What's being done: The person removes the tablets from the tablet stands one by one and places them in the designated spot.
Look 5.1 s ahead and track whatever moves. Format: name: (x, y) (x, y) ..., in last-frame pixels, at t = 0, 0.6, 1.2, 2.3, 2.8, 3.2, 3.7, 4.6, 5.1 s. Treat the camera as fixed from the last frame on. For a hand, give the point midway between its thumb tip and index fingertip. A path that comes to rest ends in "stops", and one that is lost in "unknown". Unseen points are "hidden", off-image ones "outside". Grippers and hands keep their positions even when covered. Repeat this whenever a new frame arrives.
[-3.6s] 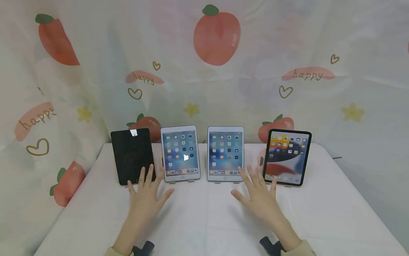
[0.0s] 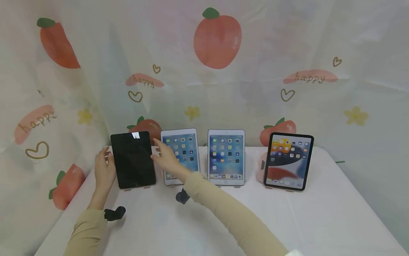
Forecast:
black tablet with dark screen: (134, 159) (133, 159) (134, 160) (130, 162) (126, 166) (122, 174) (124, 188) (124, 207) (124, 215)
left hand: (117, 150) (120, 146) (120, 145) (116, 149) (110, 151) (108, 157) (112, 167) (117, 185) (120, 192)
right hand: (160, 146) (157, 142) (157, 142) (155, 145) (152, 148) (151, 155) (153, 166) (156, 184) (156, 192)

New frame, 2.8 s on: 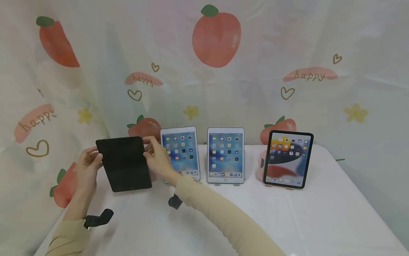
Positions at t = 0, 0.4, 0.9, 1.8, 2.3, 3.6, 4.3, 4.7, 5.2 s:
black tablet with dark screen: (125, 164) (121, 172) (124, 186) (124, 205) (124, 213) (121, 223) stops
left hand: (110, 150) (108, 155) (112, 166) (117, 183) (120, 190) (117, 199) (117, 198) (121, 193) (139, 182)
right hand: (151, 146) (150, 153) (152, 164) (155, 182) (156, 190) (154, 198) (156, 199) (161, 196) (176, 181)

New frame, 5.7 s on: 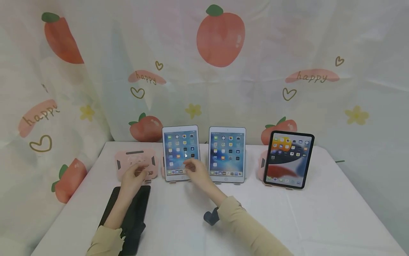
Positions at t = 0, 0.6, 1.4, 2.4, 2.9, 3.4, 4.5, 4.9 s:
white tablet with blue screen: (181, 153) (181, 153) (181, 153) (181, 153) (181, 153) (181, 154) (180, 167) (180, 175)
left hand: (155, 167) (163, 153) (169, 142) (170, 135) (170, 136) (170, 135) (168, 146) (167, 152)
right hand: (192, 166) (203, 151) (206, 136) (205, 132) (205, 133) (206, 133) (206, 145) (205, 151)

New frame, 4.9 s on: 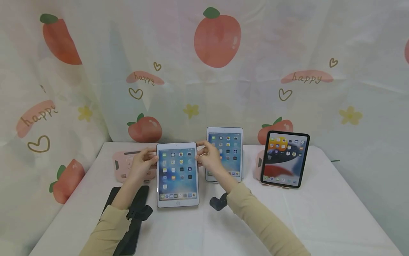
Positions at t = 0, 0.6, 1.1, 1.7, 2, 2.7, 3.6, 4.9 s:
white tablet with blue screen: (178, 175) (176, 186) (175, 197) (174, 207) (174, 210) (174, 214) stops
left hand: (165, 152) (164, 162) (165, 171) (165, 181) (165, 184) (166, 187) (165, 189) (178, 180)
right hand: (203, 151) (202, 161) (203, 170) (203, 180) (202, 183) (201, 186) (203, 186) (218, 180)

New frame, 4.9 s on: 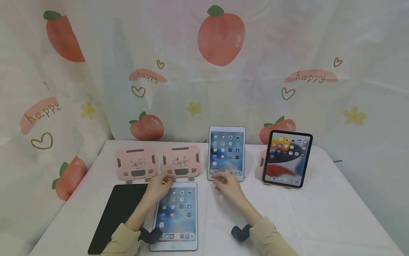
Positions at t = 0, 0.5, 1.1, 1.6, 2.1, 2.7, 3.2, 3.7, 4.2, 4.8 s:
left hand: (180, 179) (192, 173) (201, 162) (207, 152) (212, 142) (217, 134) stops
right hand: (220, 179) (231, 171) (241, 163) (250, 152) (254, 142) (253, 135) stops

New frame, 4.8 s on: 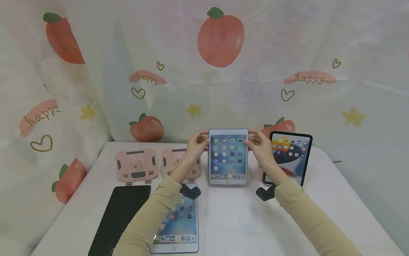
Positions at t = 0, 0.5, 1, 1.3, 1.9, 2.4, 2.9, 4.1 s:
white tablet with blue screen: (229, 157) (230, 166) (231, 178) (232, 186) (233, 199) (234, 206) (234, 211) (233, 215)
left hand: (217, 135) (218, 143) (219, 152) (219, 159) (219, 170) (219, 178) (219, 183) (219, 186)
right hand: (254, 135) (256, 143) (257, 154) (259, 160) (258, 170) (257, 178) (256, 183) (255, 191)

